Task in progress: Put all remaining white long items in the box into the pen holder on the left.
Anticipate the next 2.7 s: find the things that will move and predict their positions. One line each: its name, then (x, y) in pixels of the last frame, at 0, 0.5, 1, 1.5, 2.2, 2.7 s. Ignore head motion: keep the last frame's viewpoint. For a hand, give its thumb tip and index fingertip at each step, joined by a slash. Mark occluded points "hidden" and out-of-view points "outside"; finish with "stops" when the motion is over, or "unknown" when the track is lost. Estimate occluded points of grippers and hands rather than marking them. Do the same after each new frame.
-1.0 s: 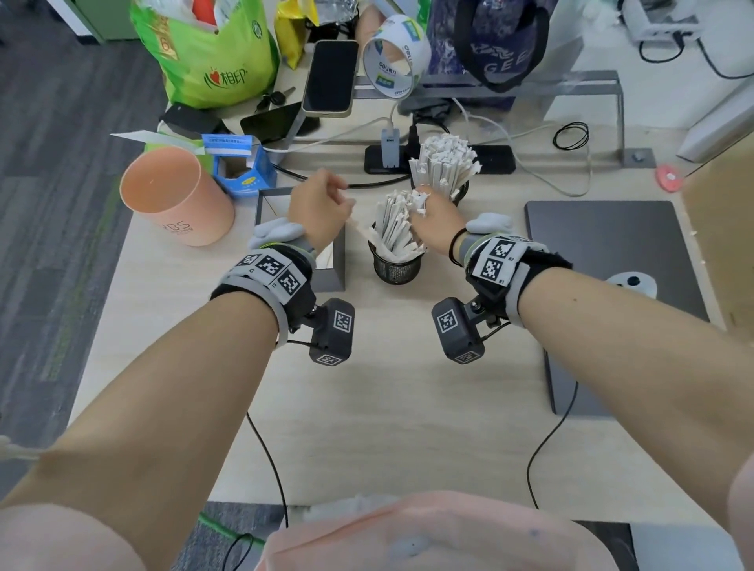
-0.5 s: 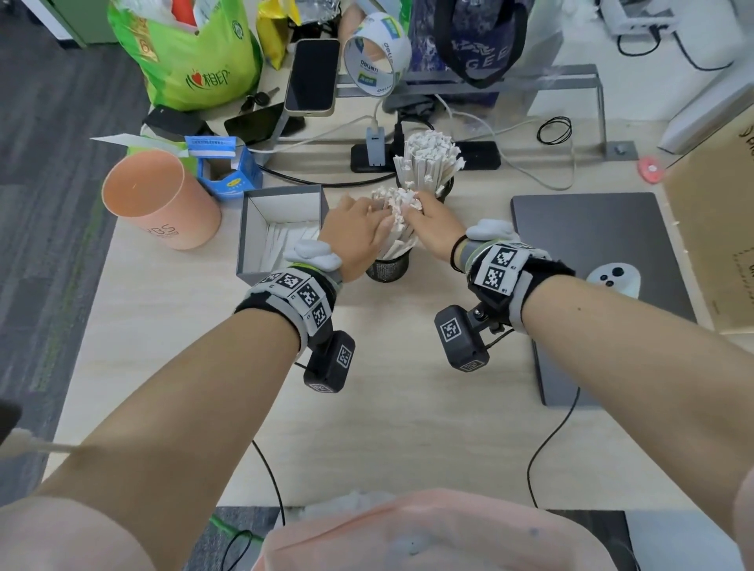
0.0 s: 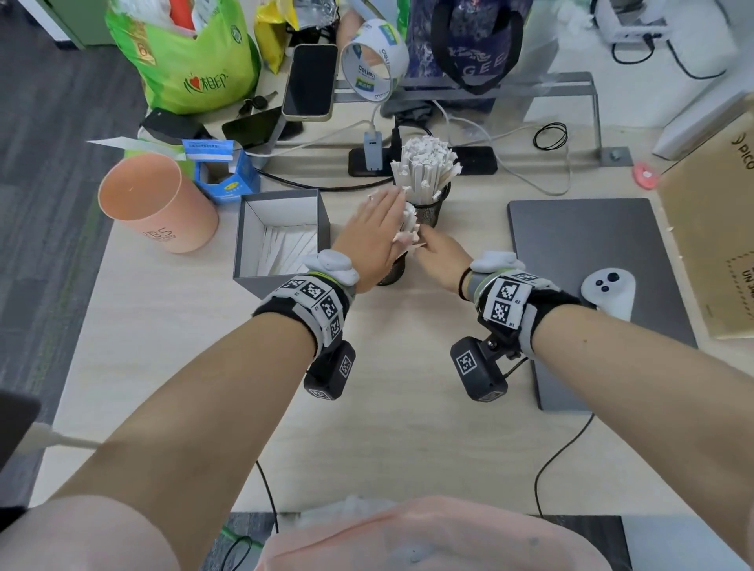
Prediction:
black mesh pen holder with white sticks: (392, 258) (392, 258) (378, 252) (356, 234) (358, 220) (356, 225)
black mesh pen holder with white sticks: (425, 190) (425, 190) (425, 190) (421, 191) (417, 211) (415, 216)
gray open box: (282, 241) (282, 241) (277, 241) (269, 232) stops
left hand: (411, 234)/(401, 197) (397, 227)/(397, 193) (335, 253)/(312, 219) (321, 249)/(317, 218) (356, 223)/(347, 230) (337, 216)/(329, 222)
right hand: (415, 246)/(406, 236) (413, 250)/(405, 235) (393, 262)/(402, 242) (399, 240)/(400, 208) (422, 225)/(425, 225) (421, 222)/(427, 232)

